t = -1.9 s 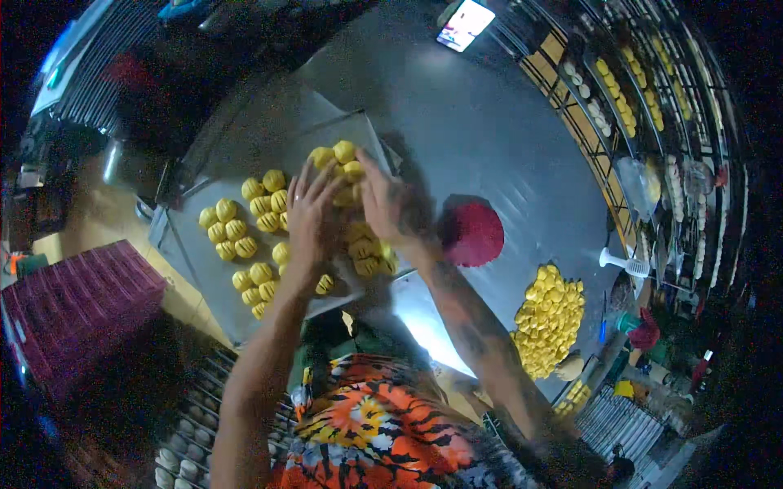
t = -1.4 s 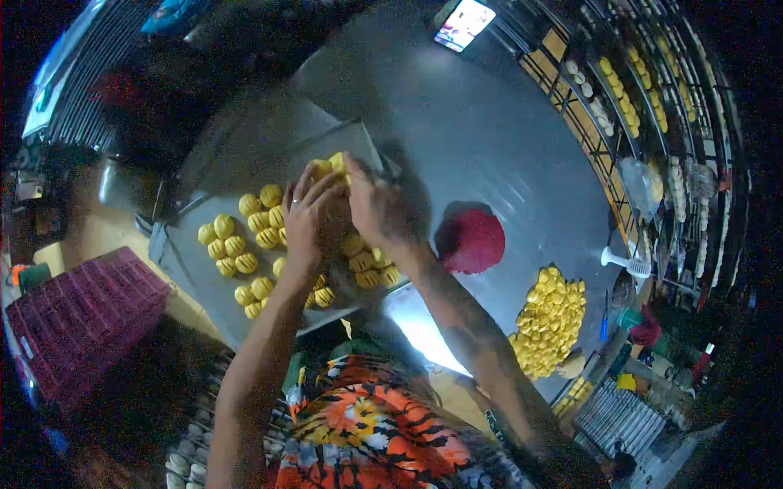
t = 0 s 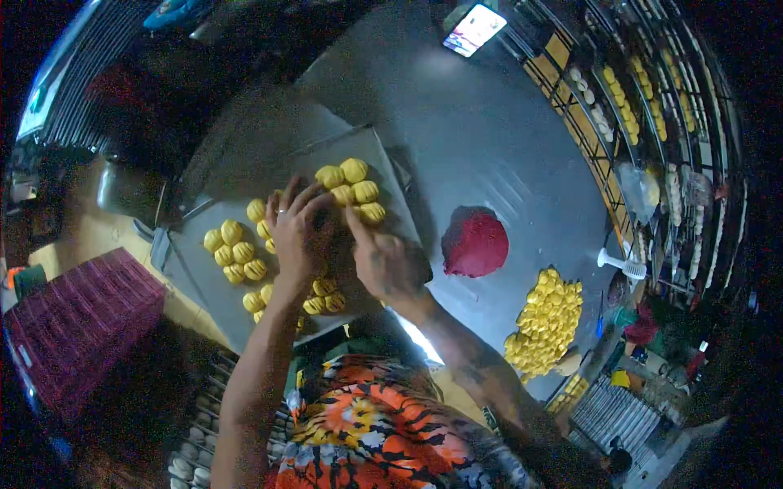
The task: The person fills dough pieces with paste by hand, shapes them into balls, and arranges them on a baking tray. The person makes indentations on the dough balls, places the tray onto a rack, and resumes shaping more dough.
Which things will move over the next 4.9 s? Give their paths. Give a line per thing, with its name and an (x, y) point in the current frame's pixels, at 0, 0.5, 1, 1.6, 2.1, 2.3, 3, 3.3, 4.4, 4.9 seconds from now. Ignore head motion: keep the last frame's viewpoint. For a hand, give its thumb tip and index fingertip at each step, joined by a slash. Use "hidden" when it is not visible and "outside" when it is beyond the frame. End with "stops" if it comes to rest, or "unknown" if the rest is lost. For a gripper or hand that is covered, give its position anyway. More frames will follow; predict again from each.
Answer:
metal baking tray of scored yellow buns: (291, 244) (291, 244) (321, 240) (299, 241) (307, 239) (300, 243) (300, 243) (300, 243) (653, 2) hidden
yellow-green utility knife: hidden hidden (559, 239) hidden hidden hidden hidden (487, 329) hidden hidden
left hand: (329, 216)/(325, 196) (330, 211)/(327, 198) (275, 298)/(266, 281) (241, 311)/(231, 287) (247, 351)/(234, 338) (227, 349)/(221, 339) (210, 343)/(198, 338) (218, 307)/(226, 306) (376, 45)/(388, 29) unknown
right hand: (361, 240)/(352, 205) (381, 259)/(375, 223) (547, 192)/(546, 179) (663, 88)/(683, 77) (648, 24)/(664, 24) (649, 19)/(666, 13) (668, 78)/(676, 61) (495, 270)/(501, 247) (496, 346)/(503, 322) (471, 347)/(481, 336)

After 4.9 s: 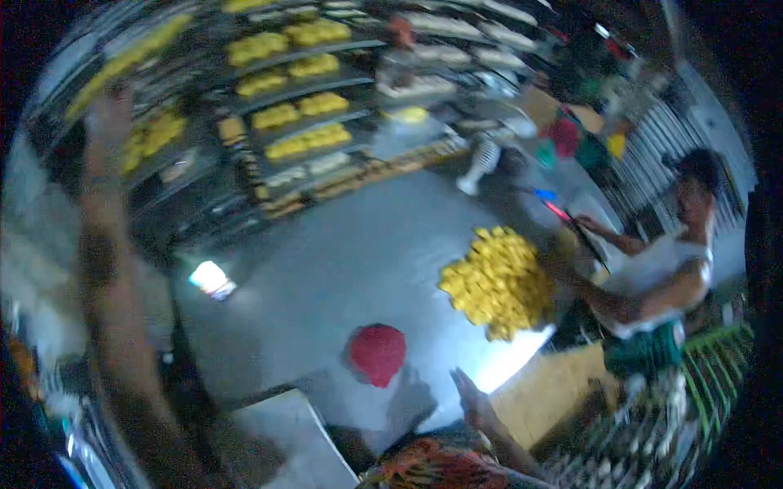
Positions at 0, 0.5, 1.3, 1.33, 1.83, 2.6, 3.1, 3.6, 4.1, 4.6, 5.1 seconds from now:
metal baking tray of scored yellow buns: (128, 64) (156, 49) hidden hidden hidden hidden hidden hidden hidden hidden hidden
yellow dough piece: hidden hidden (388, 425) (390, 428) (389, 423) (392, 420) (415, 414) (363, 427) (310, 435) hidden hidden
left hand: (124, 92)/(118, 73) (283, 388)/(284, 377) (396, 426)/(389, 419) (393, 429)/(386, 421) (390, 422)/(388, 416) (396, 425)/(392, 419) (413, 417)/(412, 414) (402, 415)/(398, 408) (308, 440)/(304, 433) (237, 450)/(232, 442) (342, 442)/(331, 433)
right hand: (461, 392)/(461, 376) (455, 329)/(458, 313) (409, 363)/(407, 353) (408, 361)/(406, 351) (401, 361)/(401, 354) (399, 419)/(392, 411) (423, 411)/(415, 405) (418, 414)/(405, 411) (326, 428)/(312, 419) (405, 404)/(397, 394) (475, 294)/(475, 285)

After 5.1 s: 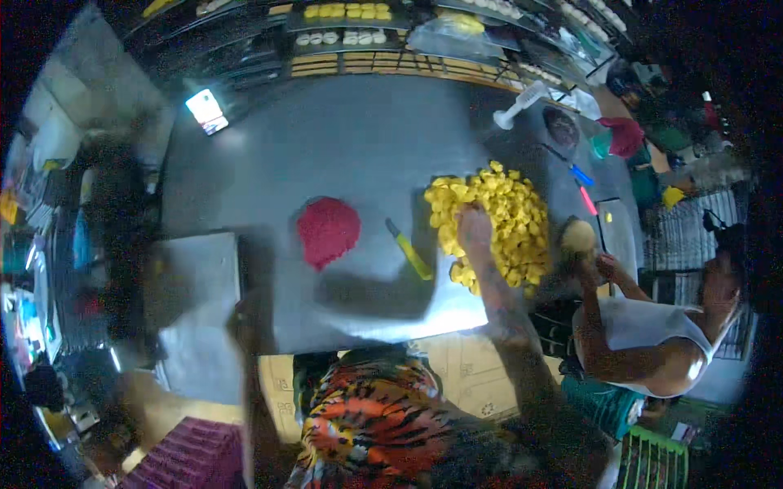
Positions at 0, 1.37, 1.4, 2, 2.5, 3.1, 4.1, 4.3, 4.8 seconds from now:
yellow dough piece: (466, 209) (314, 299) (311, 299) (316, 310) (284, 305) (249, 299) (169, 284) (156, 281) (156, 281)
yellow dough piece: hidden hidden hidden hidden hidden hidden hidden (469, 205) (288, 306)
left hand: (249, 313)/(245, 300) (320, 296)/(326, 295) (316, 296)/(321, 297) (315, 311)/(312, 304) (343, 322)/(344, 314) (247, 301)/(249, 293) (180, 314)/(174, 305) (277, 307)/(279, 293) (292, 308)/(295, 302)
right hand: (456, 219)/(461, 210) (333, 310)/(331, 299) (334, 311)/(331, 302) (328, 316)/(321, 304) (358, 317)/(354, 309) (257, 291)/(253, 286) (454, 222)/(460, 210) (465, 214)/(468, 213) (363, 254)/(364, 240)

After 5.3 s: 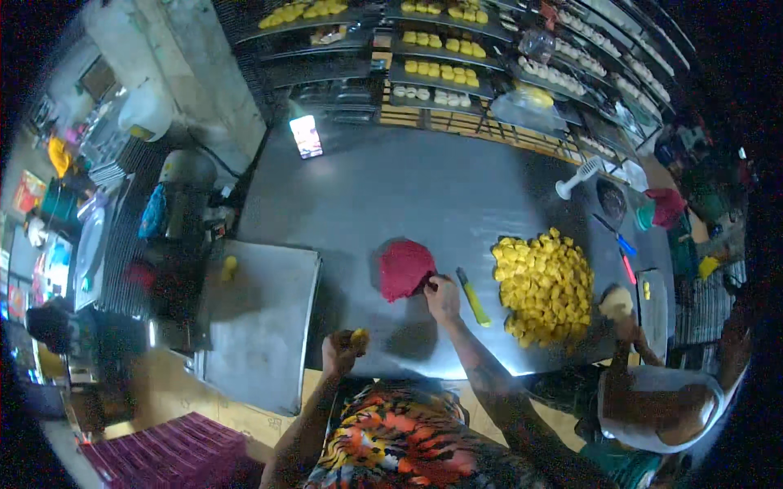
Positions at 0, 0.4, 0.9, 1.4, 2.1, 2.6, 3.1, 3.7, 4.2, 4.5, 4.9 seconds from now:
yellow dough piece: (358, 337) (364, 335) (371, 333) (406, 339) (325, 315) hidden hidden (240, 264) stops
yellow dough piece: hidden hidden hidden hidden hidden hidden (510, 296) (398, 319) (337, 332) (363, 346) (364, 343)
left hand: (361, 343)/(362, 336) (394, 326)/(396, 328) (368, 338)/(366, 331) (389, 348)/(393, 342) (327, 320)/(329, 313) (247, 276)/(246, 262) (270, 324)/(267, 313) (398, 328)/(399, 321) (340, 337)/(337, 332) (364, 344)/(366, 341) (389, 326)/(391, 325)
right hand: (426, 287)/(431, 281) (403, 335)/(400, 321) (381, 334)/(380, 323) (406, 343)/(403, 333) (340, 313)/(338, 308) (343, 317)/(342, 307) (497, 295)/(501, 285) (425, 314)/(420, 310) (438, 280)/(438, 272) (438, 281)/(441, 275) (398, 333)/(397, 322)

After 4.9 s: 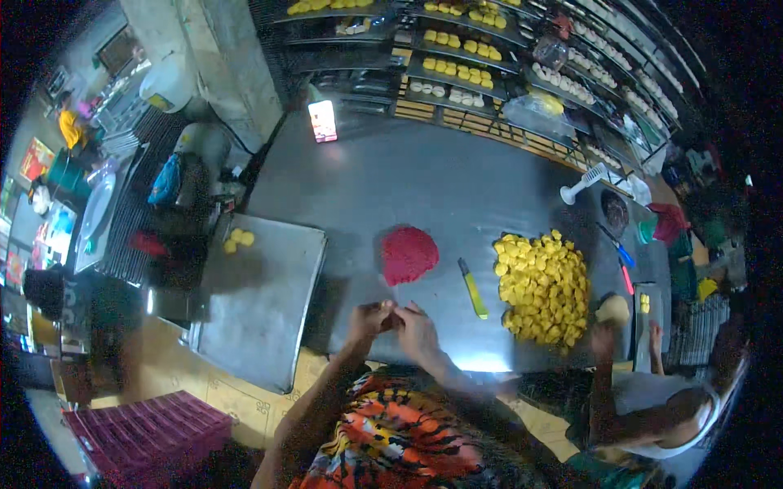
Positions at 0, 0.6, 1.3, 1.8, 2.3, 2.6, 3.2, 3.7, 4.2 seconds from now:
yellow dough piece: (363, 323) (367, 317) (341, 304) (323, 294) (246, 245) (244, 245) (241, 247) stops
yellow dough piece: hidden hidden hidden hidden hidden hidden (532, 277) (377, 306) (334, 326)
left hand: (389, 308)/(391, 308) (366, 320)/(364, 314) (386, 334)/(384, 321) (318, 296)/(318, 290) (249, 266)/(245, 240) (253, 262)/(246, 243) (264, 298)/(268, 291) (379, 315)/(377, 309) (336, 328)/(337, 326)
right hand: (397, 316)/(398, 305) (379, 321)/(380, 312) (388, 326)/(392, 315) (337, 295)/(331, 284) (384, 317)/(382, 307) (418, 320)/(418, 312) (515, 291)/(519, 290) (424, 283)/(427, 272) (431, 272)/(433, 262)

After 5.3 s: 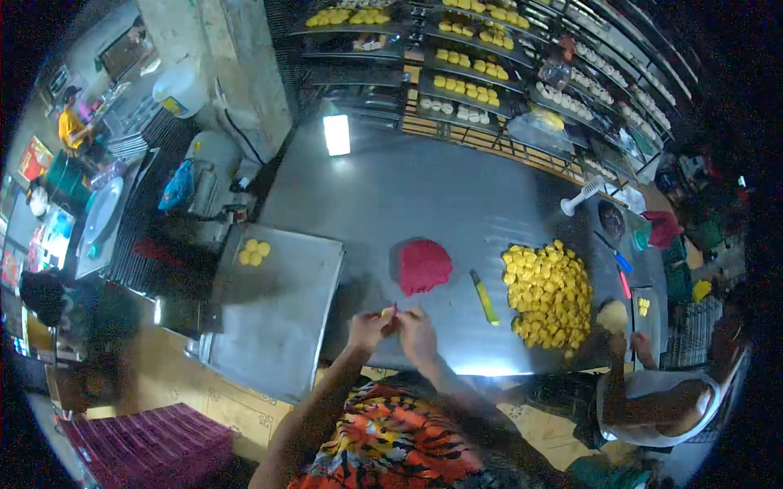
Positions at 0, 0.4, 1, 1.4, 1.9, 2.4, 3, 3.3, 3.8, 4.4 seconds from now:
yellow dough piece: (387, 313) (387, 320) (435, 333) (368, 303) (295, 266) (278, 242) (286, 246) stops
yellow dough piece: hidden hidden hidden hidden hidden hidden (544, 293) (423, 322) (356, 322) (383, 346)
left hand: (398, 318)/(398, 316) (385, 325)/(386, 320) (409, 338)/(413, 337) (395, 331)/(389, 314) (299, 280)/(301, 278) (281, 268)/(281, 248) (370, 334)/(374, 326) (416, 332)/(417, 323) (360, 330)/(357, 326) (387, 345)/(384, 347)
right hand: (403, 326)/(403, 315) (395, 325)/(393, 318) (427, 337)/(421, 326) (404, 330)/(399, 324) (336, 289)/(333, 279) (500, 293)/(507, 281) (536, 301)/(538, 296) (432, 320)/(432, 310) (454, 276)/(459, 267) (444, 289)/(448, 284)

